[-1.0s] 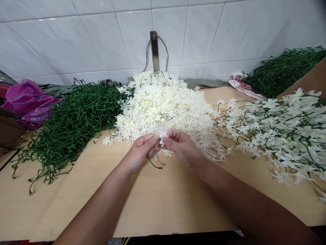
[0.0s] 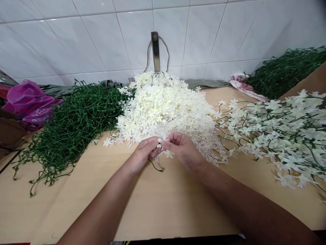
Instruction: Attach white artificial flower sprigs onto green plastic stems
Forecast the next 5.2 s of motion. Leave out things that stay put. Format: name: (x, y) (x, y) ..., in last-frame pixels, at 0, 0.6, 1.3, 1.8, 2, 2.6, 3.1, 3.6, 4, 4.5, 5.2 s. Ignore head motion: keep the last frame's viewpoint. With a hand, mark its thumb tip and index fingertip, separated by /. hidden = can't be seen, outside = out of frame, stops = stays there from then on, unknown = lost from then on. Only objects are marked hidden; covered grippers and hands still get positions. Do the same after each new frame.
right hand: (159, 144)/(167, 145) (160, 146)/(165, 146) (163, 146)/(169, 145) (161, 146)/(167, 147) (161, 145)/(168, 145) (162, 145)/(169, 147) (162, 144)/(168, 146) (163, 146)/(168, 149) (164, 147)/(165, 148) (162, 146)/(165, 148) (165, 144)/(170, 153)

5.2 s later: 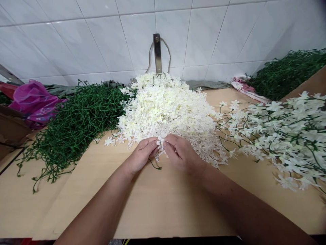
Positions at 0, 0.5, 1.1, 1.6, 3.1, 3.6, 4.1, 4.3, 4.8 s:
green plastic stem: (151, 163) (151, 164) (152, 164) (152, 167) (160, 161) (164, 141) (145, 142) (132, 139) (155, 153)
white artificial flower: (161, 143) (162, 143) (162, 144) (162, 146) (168, 138) (178, 137) (169, 141) (165, 148) (154, 166)
left hand: (161, 141)/(153, 152) (160, 141)/(153, 153) (161, 141)/(152, 152) (165, 144)/(158, 154) (164, 141)/(166, 145) (161, 147)/(167, 146) (139, 130)/(146, 129) (133, 125)/(139, 122) (164, 138)/(164, 132)
right hand: (165, 144)/(170, 153) (164, 145)/(172, 151) (165, 148)/(172, 152) (165, 151)/(170, 155) (170, 140)/(175, 145) (177, 136)/(180, 139) (168, 138)/(169, 146) (168, 145)/(168, 141) (176, 135)/(172, 137)

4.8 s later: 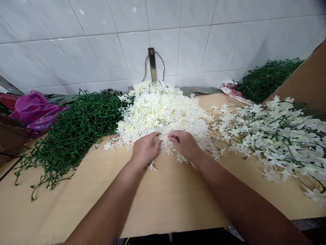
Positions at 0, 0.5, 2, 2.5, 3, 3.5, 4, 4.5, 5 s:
green plastic stem: (153, 155) (156, 151) (152, 147) (152, 145) (146, 165) (146, 167) (145, 168) (146, 166) (143, 167)
white artificial flower: (152, 167) (152, 167) (150, 166) (149, 167) (151, 172) (151, 175) (150, 176) (152, 174) (149, 176)
white artificial flower: hidden (169, 139) (163, 139) (162, 142) (164, 138) (167, 138) (165, 140) (164, 142) (161, 144)
left hand: (161, 141)/(161, 135) (162, 143)/(163, 141) (162, 139)/(160, 140) (164, 140)/(159, 140) (161, 138)/(161, 146) (163, 143)/(157, 153) stops
right hand: (171, 138)/(168, 139) (172, 136)/(170, 137) (167, 139)/(166, 142) (163, 140)/(165, 141) (166, 138)/(168, 139) (167, 136)/(169, 140) (166, 139)/(169, 142) (161, 144)/(166, 143) (160, 146)/(164, 146)

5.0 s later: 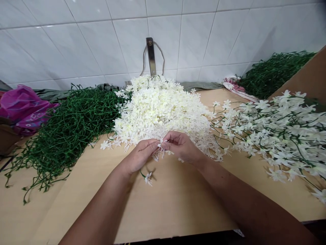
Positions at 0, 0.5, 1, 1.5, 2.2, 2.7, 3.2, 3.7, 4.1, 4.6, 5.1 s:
green plastic stem: (142, 169) (140, 171) (144, 168) (144, 168) (142, 170) (144, 172) (206, 107) hidden hidden hidden hidden
white artificial flower: (148, 178) (146, 186) (152, 185) (152, 175) (152, 179) (152, 182) hidden hidden hidden hidden hidden
white artificial flower: (161, 144) (162, 149) (162, 145) (163, 141) (162, 148) (159, 149) (236, 98) hidden hidden hidden hidden
left hand: (162, 143)/(154, 154) (162, 148)/(154, 158) (164, 144)/(155, 157) (161, 142)/(160, 149) (165, 147)/(160, 157) (161, 146)/(157, 156) (144, 129)/(150, 133) (147, 133)/(151, 137) (146, 134)/(150, 138) (148, 140)/(148, 136) (142, 135)/(144, 132)
right hand: (160, 146)/(164, 146) (161, 151)/(165, 150) (162, 145)/(166, 146) (165, 140)/(166, 145) (162, 146)/(164, 147) (157, 149)/(165, 149) (231, 99)/(231, 107) (186, 133)/(186, 133) (171, 140)/(169, 141) (183, 128)/(178, 130) (181, 129)/(175, 131)

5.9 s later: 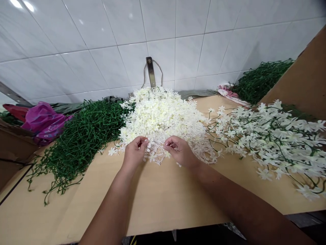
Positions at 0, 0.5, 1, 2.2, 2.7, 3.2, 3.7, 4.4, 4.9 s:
white artificial flower: (150, 146) (157, 147) (158, 145) (162, 147) (162, 147) (165, 146) (166, 145) (165, 148) (162, 156)
left hand: (148, 142)/(148, 141) (156, 146)/(158, 142) (158, 145)/(159, 146) (158, 146)/(160, 144) (162, 148)/(161, 149) (108, 123)/(106, 116) (102, 113)/(100, 113) (166, 153)/(165, 161) (169, 157)/(166, 165)
right hand: (164, 147)/(166, 147) (159, 147)/(161, 147) (161, 144)/(161, 145) (161, 145)/(166, 146) (160, 148)/(163, 147) (161, 147)/(165, 149) (162, 146)/(167, 148) (166, 147)/(166, 149) (160, 154)/(164, 154)

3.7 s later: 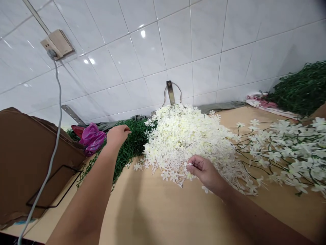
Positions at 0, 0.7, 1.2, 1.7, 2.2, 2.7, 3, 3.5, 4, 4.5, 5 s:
white artificial flower: (188, 165) (188, 169) (185, 177) (190, 165) (190, 165) (187, 171) (186, 172) (184, 177) (185, 171) (184, 174) (184, 175)
green plastic stem: hidden (173, 167) (177, 168) (180, 167) (176, 183) (174, 192) (173, 195) (172, 198) (172, 194) (171, 196) (170, 199)
left hand: (131, 131)/(129, 131) (190, 175)/(189, 184) (193, 180)/(189, 188) (179, 168)/(178, 167) (182, 170)/(180, 178) (186, 172)/(183, 181) (185, 173)/(182, 182) (184, 177)/(183, 186) (183, 171)/(182, 181) (183, 174)/(182, 185) (183, 175)/(182, 185)
right hand: (185, 167)/(190, 168) (189, 168)/(189, 171) (183, 175)/(187, 176) (188, 164)/(190, 166) (190, 165)/(191, 166) (185, 169)/(189, 172) (183, 174)/(189, 173) (181, 177)/(188, 177) (186, 171)/(185, 173) (184, 174)/(187, 176) (183, 176)/(188, 177)

